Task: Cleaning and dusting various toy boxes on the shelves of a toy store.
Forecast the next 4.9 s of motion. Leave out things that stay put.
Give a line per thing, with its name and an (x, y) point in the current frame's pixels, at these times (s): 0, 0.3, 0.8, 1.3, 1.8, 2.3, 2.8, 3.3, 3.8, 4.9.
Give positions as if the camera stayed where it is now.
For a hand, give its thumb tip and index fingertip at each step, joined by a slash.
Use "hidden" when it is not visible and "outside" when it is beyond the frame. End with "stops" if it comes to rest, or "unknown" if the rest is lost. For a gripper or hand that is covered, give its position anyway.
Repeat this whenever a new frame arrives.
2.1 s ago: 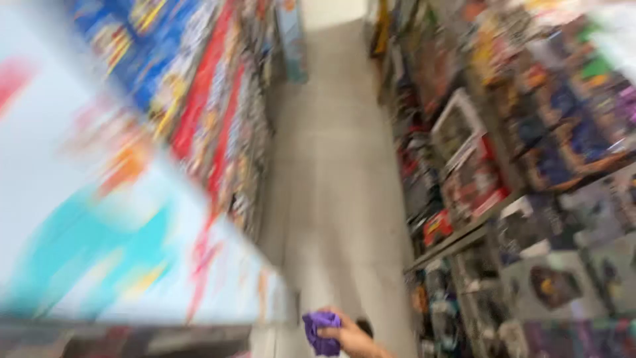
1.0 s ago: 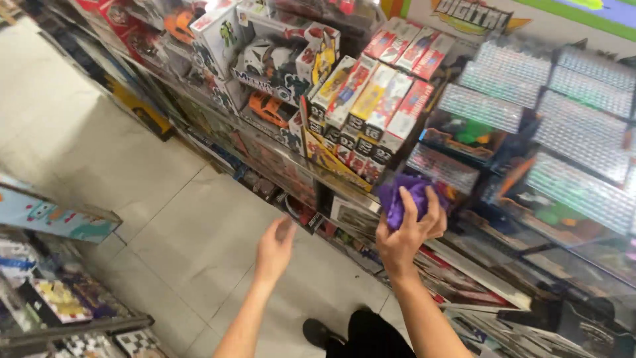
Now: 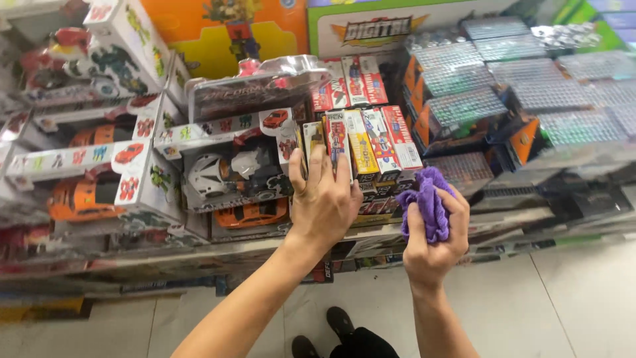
purple cloth: (428, 204) (417, 250) (299, 312) (392, 310) (400, 281) (458, 317) (481, 328) (484, 333) (484, 336) (444, 329)
slim red and white robot toy box: (337, 142) (341, 187) (347, 273) (338, 293) (361, 280) (412, 314) (434, 322) (436, 325) (436, 327) (400, 329)
left hand: (353, 182)/(336, 155) (335, 222)/(316, 194) (296, 276)/(302, 268) (312, 315)/(306, 285) (358, 324)/(353, 292) (328, 117)/(324, 100) (326, 136)/(320, 94) (328, 184)/(338, 93) (323, 182)/(332, 96) (346, 185)/(356, 92)
right hand: (415, 204)/(434, 192) (415, 255)/(430, 240) (309, 315)/(308, 293) (399, 303)/(388, 287) (376, 281)/(374, 266) (434, 307)/(431, 292) (458, 315)/(459, 300) (461, 320)/(459, 303) (460, 322)/(456, 306) (425, 322)/(418, 304)

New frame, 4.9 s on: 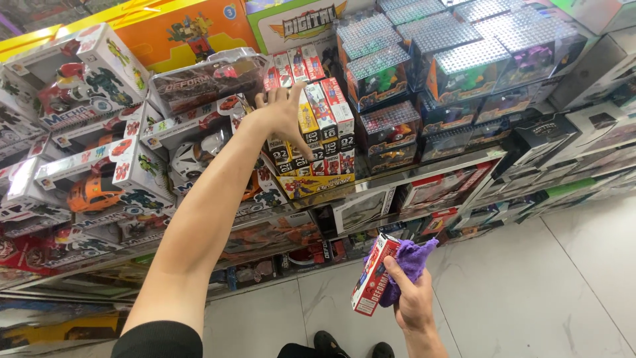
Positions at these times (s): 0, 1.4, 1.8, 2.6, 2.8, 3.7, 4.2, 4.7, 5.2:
purple cloth: (409, 264) (425, 263) (429, 261) (405, 234) (354, 216) (348, 242) (355, 248) (323, 192) (311, 173)
slim red and white robot toy box: (375, 274) (390, 271) (394, 268) (369, 246) (331, 228) (297, 228) (304, 227) (314, 121) (304, 124)
left hand: (308, 160)/(301, 83) (353, 119)/(333, 76) (348, 126)/(331, 91) (354, 222)/(357, 199) (333, 234)/(337, 213) (288, 231)/(261, 209) (288, 220)/(274, 218) (270, 129)/(273, 120) (287, 158)/(291, 148)
right hand: (390, 260)/(385, 248) (406, 256)/(399, 248) (410, 255)/(403, 246) (385, 229)/(378, 220) (344, 225)/(355, 205) (350, 239)/(345, 225) (351, 239)/(350, 209) (333, 155)/(324, 159) (313, 140)/(313, 157)

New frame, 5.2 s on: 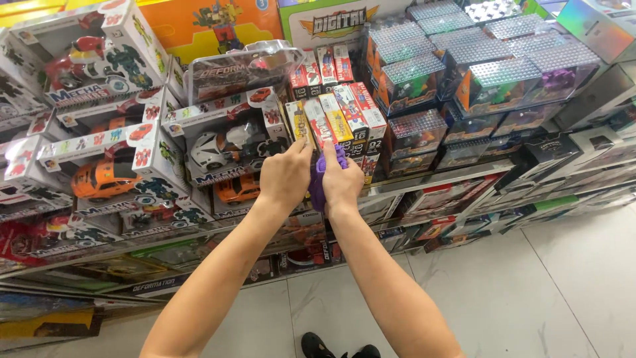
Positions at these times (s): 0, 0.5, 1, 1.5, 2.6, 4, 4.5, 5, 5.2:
purple cloth: (324, 175) (372, 185) (351, 184) (331, 177) (376, 150) (322, 228) (151, 176) (171, 224) (192, 264)
slim red and white robot toy box: (320, 126) (387, 114) (355, 119) (334, 117) (330, 121) (330, 121) hidden hidden hidden
slim yellow robot toy box: (336, 119) (335, 114) (323, 112) (309, 116) (313, 119) (313, 119) hidden hidden hidden
white window box with orange toy car: (107, 171) (107, 171) (107, 171) (107, 171) (107, 171) (107, 171) (90, 175) (79, 224) (91, 269)
left hand: (302, 159)/(306, 149) (348, 150)/(342, 125) (326, 148)/(333, 130) (315, 156)/(317, 143) (340, 160)/(333, 131) (221, 236)/(212, 233) (131, 206)/(145, 202) (148, 268)/(147, 248) (139, 315)/(153, 284)
right hand: (329, 143)/(325, 159) (398, 151)/(382, 155) (368, 152)/(357, 156) (343, 142)/(337, 158) (370, 147)/(384, 112) (319, 219)/(326, 212) (137, 179)/(151, 156) (159, 219)/(176, 205) (188, 264)/(194, 241)

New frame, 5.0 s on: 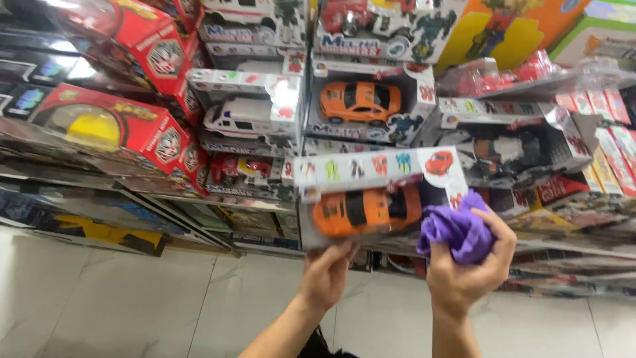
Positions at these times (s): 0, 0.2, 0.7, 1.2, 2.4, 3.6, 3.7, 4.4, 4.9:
purple cloth: (456, 232) (453, 279) (315, 310) (331, 270) (350, 317) (282, 290) (290, 305) (373, 305) (453, 255)
white window box with orange toy car: (376, 199) (383, 255) (361, 266) (330, 290) (299, 335) (320, 281) (322, 280) (310, 286) (384, 172)
left hand: (341, 244)/(336, 221) (335, 294)/(339, 262) (318, 320)/(323, 303) (303, 331)/(297, 302) (249, 339)/(263, 303) (290, 311)/(284, 285) (292, 310)/(288, 287) (271, 321)/(268, 295) (324, 210)/(329, 198)
right hand: (435, 218)/(474, 214) (435, 273)/(469, 258) (327, 329)/(325, 298) (327, 293)/(325, 269) (351, 319)/(339, 302) (269, 331)/(257, 299) (258, 330)/(254, 302) (379, 305)/(379, 280) (463, 244)/(466, 225)

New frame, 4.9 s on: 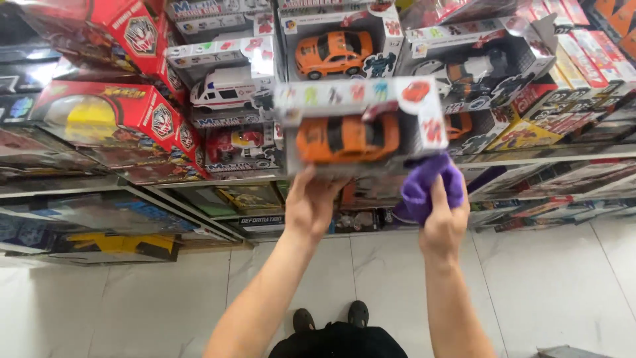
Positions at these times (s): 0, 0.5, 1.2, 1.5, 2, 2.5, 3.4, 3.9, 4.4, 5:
purple cloth: (430, 189) (415, 132) (387, 119) (389, 130) (314, 200) (163, 129) (143, 253) (162, 243) (152, 239) (116, 226)
white window box with orange toy car: (358, 127) (358, 79) (338, 83) (331, 79) (323, 87) stops
red window box with yellow toy bus: (104, 119) (104, 119) (104, 119) (104, 119) (104, 119) (104, 119) (191, 241) (156, 266) (137, 265) (114, 246)
left hand: (308, 172)/(311, 161) (309, 117)/(315, 110) (296, 117)/(304, 113) (295, 132)/(304, 127) (160, 174)/(155, 168) (60, 144)/(71, 125) (140, 257)/(166, 237) (126, 288)/(146, 256) (108, 288)/(130, 249) (113, 291)/(95, 232)
right hand: (437, 177)/(437, 159) (414, 123)/(423, 101) (392, 112)/(404, 94) (394, 128)/(406, 109) (319, 189)/(320, 177) (156, 123)/(166, 108) (145, 266)/(128, 240) (160, 259)/(134, 238) (140, 257)/(125, 231) (109, 240)/(85, 220)

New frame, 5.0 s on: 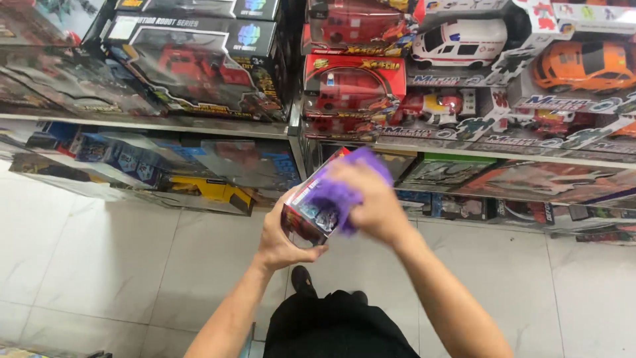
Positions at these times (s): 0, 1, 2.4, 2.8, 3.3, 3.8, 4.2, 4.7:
purple cloth: (353, 184) (345, 196) (391, 98) (412, 106) (372, 83) (392, 88) (422, 161) (414, 120)
red window box with yellow toy bus: (320, 202) (303, 207) (329, 194) (329, 145) (335, 148) (337, 153) (345, 153) (361, 63)
left hand: (324, 247)/(305, 186) (287, 234)/(282, 204) (314, 199)/(290, 122) (334, 168)/(319, 83) (336, 173)/(319, 88) (342, 174)/(322, 96) (331, 144)/(320, 76) (300, 43)/(305, 48)
right hand: (340, 197)/(324, 175) (325, 208)/(322, 184) (339, 85)/(344, 74) (387, 88)/(388, 83) (347, 79)/(340, 65) (360, 92)/(349, 76) (439, 145)/(433, 128) (423, 83)/(412, 67)

